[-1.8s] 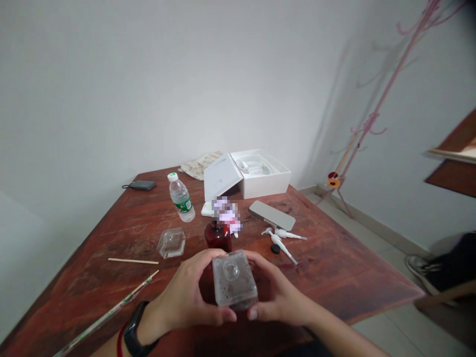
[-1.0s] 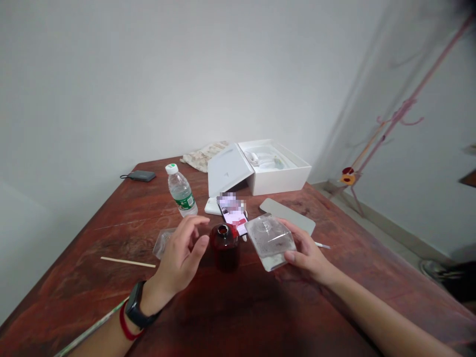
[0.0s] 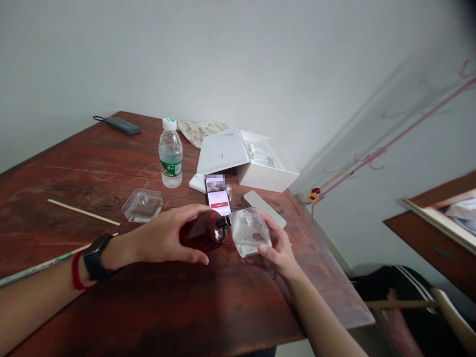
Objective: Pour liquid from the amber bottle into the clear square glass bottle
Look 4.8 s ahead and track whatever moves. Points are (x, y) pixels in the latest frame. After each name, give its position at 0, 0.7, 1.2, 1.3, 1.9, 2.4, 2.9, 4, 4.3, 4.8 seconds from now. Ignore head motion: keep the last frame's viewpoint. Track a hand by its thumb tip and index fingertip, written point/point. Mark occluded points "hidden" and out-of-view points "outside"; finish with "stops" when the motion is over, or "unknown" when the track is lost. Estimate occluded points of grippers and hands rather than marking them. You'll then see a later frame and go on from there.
clear square glass bottle: (251, 232) (245, 233) (247, 233) (249, 232) (247, 224) (225, 225) stops
amber bottle: (204, 230) (199, 228) (202, 231) (204, 230) (197, 231) (172, 239) stops
left hand: (211, 264)/(216, 218) (207, 257)/(209, 215) (211, 257)/(213, 213) (214, 257)/(214, 213) (207, 257)/(202, 213) (184, 268)/(177, 218) (180, 263)/(173, 215) stops
right hand: (257, 247)/(251, 213) (251, 251)/(249, 214) (252, 252)/(250, 215) (253, 251)/(251, 214) (252, 243)/(246, 202) (232, 243)/(221, 203) (228, 240)/(217, 200) (231, 237)/(216, 202) stops

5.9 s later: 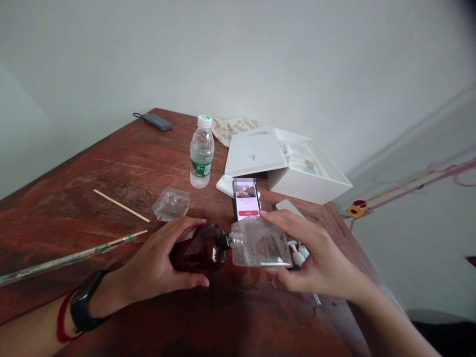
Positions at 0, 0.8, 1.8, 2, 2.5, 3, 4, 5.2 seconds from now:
right hand: (277, 257)/(257, 217) (278, 257)/(257, 217) (275, 259)/(257, 216) (274, 260)/(256, 216) (272, 262)/(256, 216) (271, 260)/(254, 217) stops

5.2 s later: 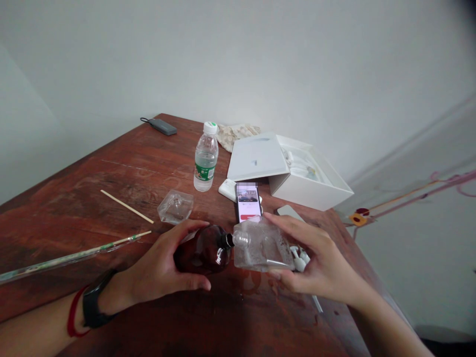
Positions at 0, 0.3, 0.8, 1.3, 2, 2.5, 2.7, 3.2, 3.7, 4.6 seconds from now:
right hand: (271, 261)/(259, 219) (273, 261)/(260, 220) (275, 262)/(259, 219) (277, 263)/(260, 220) (277, 264)/(263, 221) (279, 263)/(263, 221) (277, 265)/(263, 221) (278, 263)/(264, 222) (277, 264)/(263, 221) (278, 268)/(268, 235)

